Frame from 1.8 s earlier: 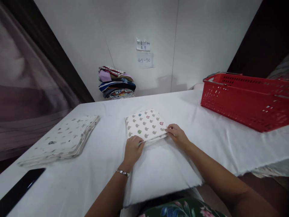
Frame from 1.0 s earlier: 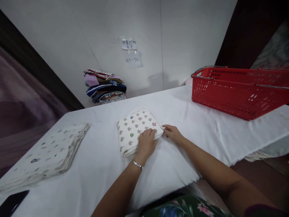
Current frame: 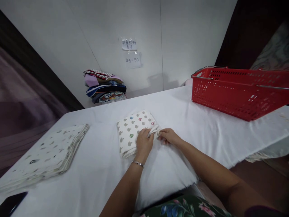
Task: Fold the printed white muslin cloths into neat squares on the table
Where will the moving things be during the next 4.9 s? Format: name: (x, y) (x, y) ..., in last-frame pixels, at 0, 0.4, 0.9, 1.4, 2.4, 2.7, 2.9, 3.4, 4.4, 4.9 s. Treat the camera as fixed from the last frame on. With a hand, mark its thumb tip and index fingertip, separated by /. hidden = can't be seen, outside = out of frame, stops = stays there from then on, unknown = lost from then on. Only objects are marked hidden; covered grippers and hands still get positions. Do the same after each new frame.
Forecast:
white mushroom-print muslin cloth: (136, 131) (137, 131) (138, 131) (137, 131) (137, 131) (138, 131) (135, 132) (138, 130) (145, 122) (142, 121)
left hand: (152, 133)/(153, 131) (153, 134)/(154, 132) (155, 139)/(157, 133) (152, 144)/(154, 138) (124, 148)/(125, 145) (134, 144)/(131, 136) (134, 144)/(130, 136) (133, 144)/(130, 136) (129, 129)/(126, 124) (130, 132)/(129, 132)
right hand: (158, 134)/(158, 136) (157, 134)/(155, 135) (160, 134)/(161, 136) (152, 140)/(148, 134) (153, 143)/(149, 136) (152, 143)/(149, 137) (140, 132)/(138, 127) (141, 125)/(141, 119) (154, 116)/(157, 108) (131, 120)/(130, 114)

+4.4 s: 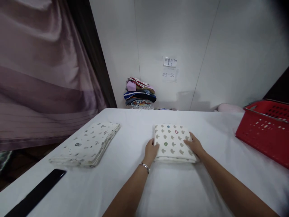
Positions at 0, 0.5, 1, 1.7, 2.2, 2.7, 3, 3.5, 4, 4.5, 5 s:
white mushroom-print muslin cloth: (174, 142) (173, 141) (172, 141) (172, 143) (159, 138) (164, 142) stops
left hand: (157, 145)/(154, 137) (158, 149)/(156, 148) (158, 151)/(157, 152) (156, 150)/(154, 142) (143, 132)/(141, 127) (151, 155)/(152, 150) (151, 162)/(155, 157) (160, 158)/(162, 157) (158, 156)/(161, 155) (158, 160)/(162, 157) (159, 158)/(161, 155)
right hand: (185, 139)/(189, 131) (161, 136)/(160, 128) (153, 134)/(154, 128) (171, 128)/(171, 123) (175, 132)/(176, 129) (185, 150)/(185, 143) (184, 160)/(181, 153) (183, 158)/(179, 155) (184, 156)/(179, 154) (184, 160)/(178, 157) (184, 156)/(179, 154)

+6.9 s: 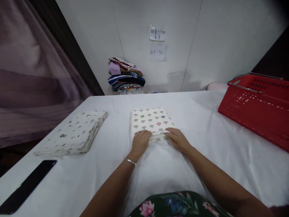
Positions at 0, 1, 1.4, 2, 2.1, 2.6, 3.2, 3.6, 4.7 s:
white mushroom-print muslin cloth: (152, 122) (151, 121) (150, 123) (150, 124) (150, 124) (150, 123) (162, 127) stops
left hand: (148, 136)/(152, 134) (145, 139)/(150, 135) (147, 140)/(150, 136) (143, 128)/(142, 122) (143, 128)/(142, 122) (144, 128)/(142, 122) (158, 138)/(155, 130) (141, 125)/(140, 123) (140, 120)/(140, 123)
right hand: (169, 137)/(165, 135) (159, 140)/(157, 129) (155, 123)/(157, 116) (153, 115)/(156, 109) (153, 115)/(156, 109) (160, 116)/(163, 110) (173, 119)/(174, 112) (161, 134)/(158, 126) (152, 158)/(145, 147)

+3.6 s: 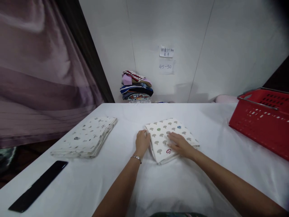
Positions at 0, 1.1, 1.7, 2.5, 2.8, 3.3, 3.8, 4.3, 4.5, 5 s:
white mushroom-print muslin cloth: (169, 137) (171, 136) (171, 136) (170, 135) (169, 137) (169, 137) (178, 137) stops
left hand: (149, 134)/(148, 132) (148, 128)/(148, 131) (147, 126)/(146, 130) (159, 133)/(157, 128) (160, 133)/(157, 128) (160, 134)/(157, 128) (166, 142)/(165, 136) (151, 135)/(155, 131) stops
right hand: (169, 144)/(166, 136) (159, 170)/(153, 156) (159, 169)/(153, 157) (162, 172)/(155, 163) (192, 138)/(191, 132) (190, 135)/(190, 129) (199, 132)/(199, 127) (173, 154)/(171, 151) (175, 156)/(172, 151) (178, 158)/(168, 151)

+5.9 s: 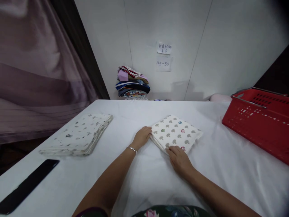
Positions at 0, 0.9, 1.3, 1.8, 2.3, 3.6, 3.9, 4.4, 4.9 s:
white mushroom-print muslin cloth: (175, 134) (175, 133) (174, 134) (174, 134) (174, 135) (187, 144) (184, 144) (167, 135) (166, 136)
left hand: (150, 133)/(153, 132) (153, 138)/(160, 134) (162, 140)/(164, 133) (160, 133)/(162, 131) (158, 131)/(156, 125) (170, 152)/(169, 146) (172, 149)/(167, 145) (149, 129)/(147, 123) (157, 143)/(154, 134)
right hand: (173, 156)/(164, 151) (173, 157)/(165, 153) (172, 160)/(165, 158) (165, 149)/(164, 139) (183, 138)/(182, 132) (164, 134)/(163, 127) (180, 135)/(178, 125) (183, 152)/(185, 139) (190, 150)/(187, 145)

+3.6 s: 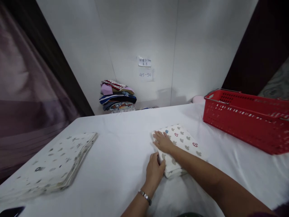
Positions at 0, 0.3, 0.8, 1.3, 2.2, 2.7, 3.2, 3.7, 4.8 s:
white mushroom-print muslin cloth: (177, 148) (175, 148) (157, 143) (156, 145) (156, 143) (156, 143) (157, 142) (157, 143) (160, 146)
left hand: (163, 161)/(161, 154) (164, 156)/(159, 154) (139, 141)/(136, 135) (147, 154)/(144, 145) (163, 164)/(164, 156) (160, 159)/(161, 153) (166, 169)/(166, 154) (164, 171)/(168, 158) (156, 169)/(163, 157)
right hand: (154, 143)/(153, 136) (169, 141)/(167, 131) (175, 158)/(175, 144) (180, 154)/(178, 149) (180, 135)/(177, 132) (179, 135)/(176, 132) (180, 135)/(179, 129) (179, 140)/(178, 129) (179, 135)/(178, 128)

